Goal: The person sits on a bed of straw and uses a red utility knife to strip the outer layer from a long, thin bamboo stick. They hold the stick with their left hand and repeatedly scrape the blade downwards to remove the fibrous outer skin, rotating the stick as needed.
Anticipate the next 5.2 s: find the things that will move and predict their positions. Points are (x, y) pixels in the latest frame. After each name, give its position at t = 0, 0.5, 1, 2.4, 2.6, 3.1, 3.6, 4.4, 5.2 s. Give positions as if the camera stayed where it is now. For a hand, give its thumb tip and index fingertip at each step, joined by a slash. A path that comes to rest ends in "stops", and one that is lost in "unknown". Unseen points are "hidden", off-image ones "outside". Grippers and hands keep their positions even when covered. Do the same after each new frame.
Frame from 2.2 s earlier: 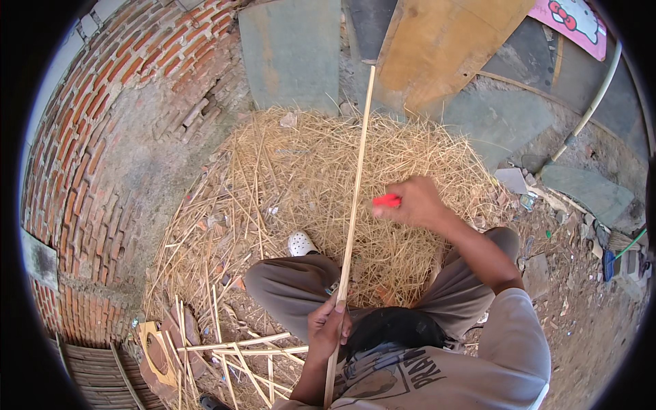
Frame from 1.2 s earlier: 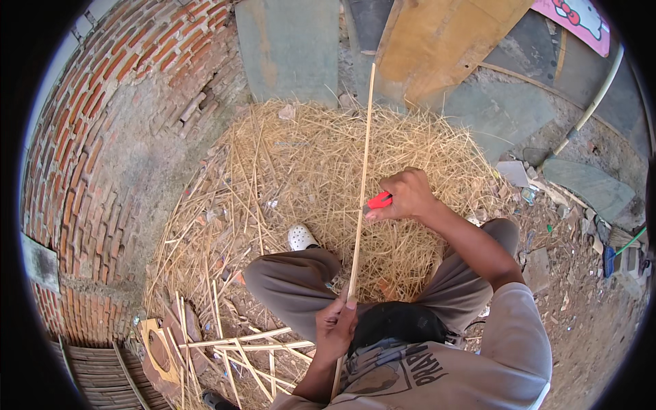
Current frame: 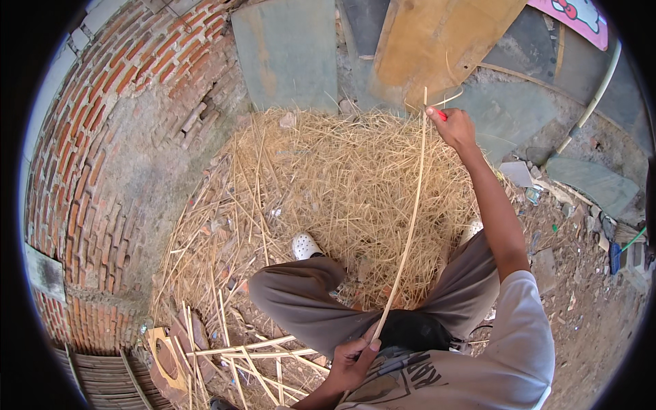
long thin bamboo stick: (408, 246) (402, 252) (354, 232) (405, 256) (366, 242) (366, 240) (349, 243) (393, 262) (354, 231)
red utility knife: (441, 116) (413, 166) (374, 231) hidden (414, 162) (390, 187) (373, 216) (437, 130) (383, 218)
left hand: (377, 343)/(379, 322) (368, 357)/(373, 338) (343, 300)/(354, 284) (367, 354)/(375, 337) (353, 322)/(357, 304) (357, 321)/(354, 300) (350, 316)/(342, 295) (366, 354)/(364, 333) (346, 308)/(348, 290)
right hand: (424, 110)/(442, 128) (468, 105)/(476, 131) (362, 251)/(390, 229) (451, 105)/(466, 130) (397, 163)/(426, 177) (368, 211)/(398, 201) (360, 235)/(388, 217) (421, 127)/(444, 139) (371, 230)/(401, 217)

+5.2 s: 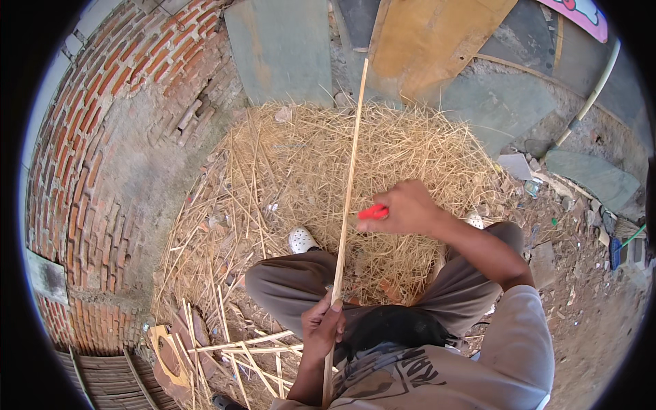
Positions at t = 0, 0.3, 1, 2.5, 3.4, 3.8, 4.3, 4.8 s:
long thin bamboo stick: (344, 225) (349, 231) (363, 242) (334, 237) (353, 240) (403, 243) (347, 230) (346, 232)
red utility knife: (374, 212) (371, 197) (387, 177) (382, 199) (382, 172) (377, 193) (369, 224) (366, 224)
left hand: (338, 303)/(340, 285) (343, 310)/(341, 290) (353, 326)/(353, 307) (329, 317)/(336, 301) (347, 321)/(354, 309) (361, 352)/(370, 335) (337, 317)/(336, 291) (343, 316)/(336, 291)
right hand: (361, 225)/(393, 211) (353, 224)/(384, 207) (369, 191)/(400, 190) (366, 213)/(397, 201) (365, 184)/(397, 179) (449, 92)/(454, 123) (355, 246)/(385, 223) (354, 239)/(386, 215)

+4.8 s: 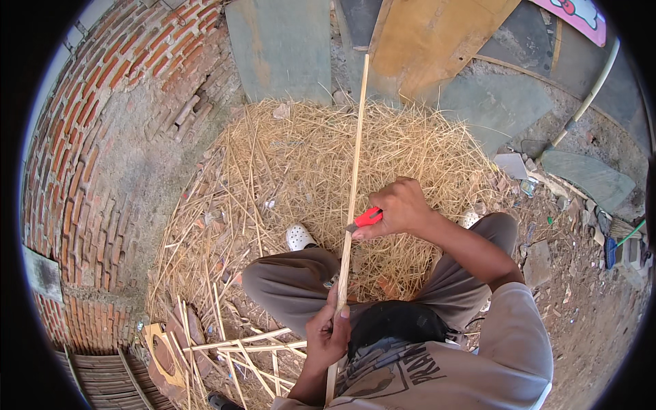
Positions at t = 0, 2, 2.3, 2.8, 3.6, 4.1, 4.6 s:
long thin bamboo stick: (350, 224) (371, 229) (355, 223) (370, 228) (394, 235) (378, 233) (361, 227)
red utility knife: (369, 217) (433, 135) (374, 216) (396, 159) (424, 121) (409, 150) (388, 188)
left hand: (346, 310)/(338, 284) (358, 316)/(354, 293) (350, 307)/(343, 280) (357, 313)/(352, 291) (364, 343)/(361, 318) (360, 334)/(356, 311) (354, 316)/(349, 293)
right hand: (357, 232)/(388, 209) (417, 137)/(439, 155) (365, 234)/(396, 213) (375, 177)/(404, 173) (408, 124)/(428, 127) (433, 110)/(451, 136) (367, 213)/(398, 200)

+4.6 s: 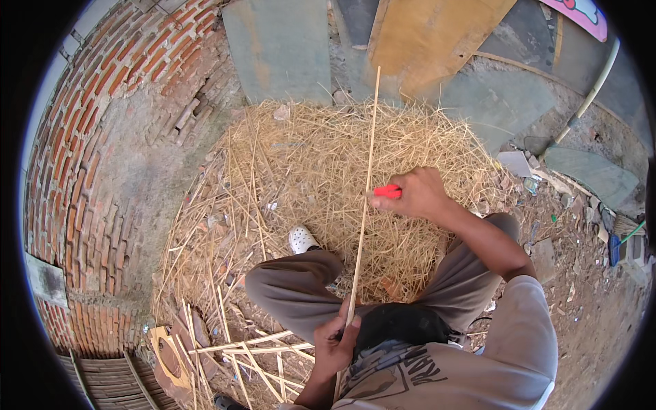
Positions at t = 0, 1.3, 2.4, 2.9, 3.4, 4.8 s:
long thin bamboo stick: (362, 232) (356, 241) (380, 241) (350, 237) (361, 241) (400, 248)
red utility knife: (388, 192) (379, 206) hidden (375, 193) (382, 189) hidden
left hand: (355, 321)/(351, 298) (348, 320)/(355, 305) (356, 346)/(357, 325) (346, 318)/(340, 296) (354, 324)/(349, 300) (362, 355)/(366, 331)
right hand: (368, 218)/(399, 204) (364, 223)/(392, 206) (436, 100)/(449, 129) (356, 221)/(387, 209) (363, 207)/(392, 200) (450, 91)/(460, 119)

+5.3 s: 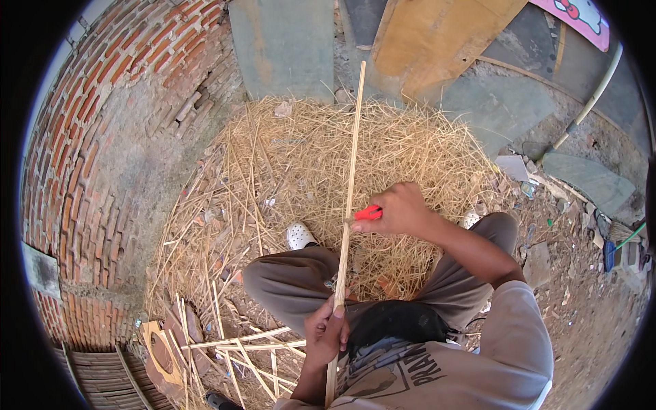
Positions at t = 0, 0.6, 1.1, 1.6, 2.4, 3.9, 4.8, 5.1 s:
long thin bamboo stick: (346, 228) (385, 237) (404, 242) (340, 232) (367, 234) (365, 214) (360, 233) (373, 241)
red utility knife: (369, 213) (417, 128) (448, 105) (387, 190) (395, 153) (382, 223) (380, 207) (400, 161)
left hand: (340, 307)/(345, 288) (361, 339)/(367, 320) (364, 355)/(372, 338) (331, 317)/(338, 298) (354, 322)/(349, 296) (355, 313)/(348, 286) (352, 327)/(346, 303) (358, 326)/(353, 302)
right hand: (355, 236)/(384, 217) (401, 129)/(426, 144) (434, 99)/(454, 121) (372, 199)/(399, 196) (373, 171)/(403, 172) (372, 240)/(402, 217) (367, 216)/(396, 208) (377, 175)/(408, 182)

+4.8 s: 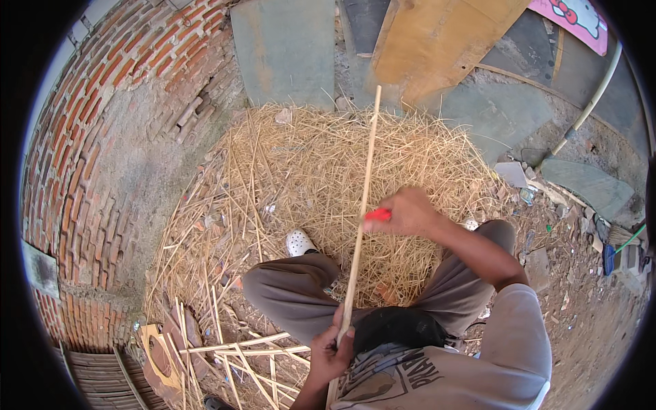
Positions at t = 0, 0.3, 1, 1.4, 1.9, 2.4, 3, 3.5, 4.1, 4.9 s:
long thin bamboo stick: (359, 241) (371, 248) (369, 247) (378, 253) (389, 256) (326, 206) (212, 128) (382, 177) (400, 197) (357, 194)
red utility knife: (378, 215) (399, 169) (400, 161) (405, 159) (422, 130) (414, 144) (403, 165) (441, 141) (433, 141) (369, 217)
left hand: (351, 333)/(345, 310) (356, 332)/(352, 309) (356, 334)/(350, 310) (361, 345)/(355, 317) (364, 354)/(360, 324) (328, 293)/(313, 264) (286, 105)/(295, 104) (415, 222)/(410, 210) (369, 255)/(390, 258) (358, 243)/(361, 233)
right hand: (366, 224)/(395, 216) (376, 184)/(407, 190) (380, 171)/(408, 180) (388, 161)/(412, 172) (407, 129)/(427, 142) (427, 116)/(446, 144) (387, 163)/(401, 177) (430, 122)/(421, 138) (425, 123)/(415, 148) (359, 234)/(388, 211)

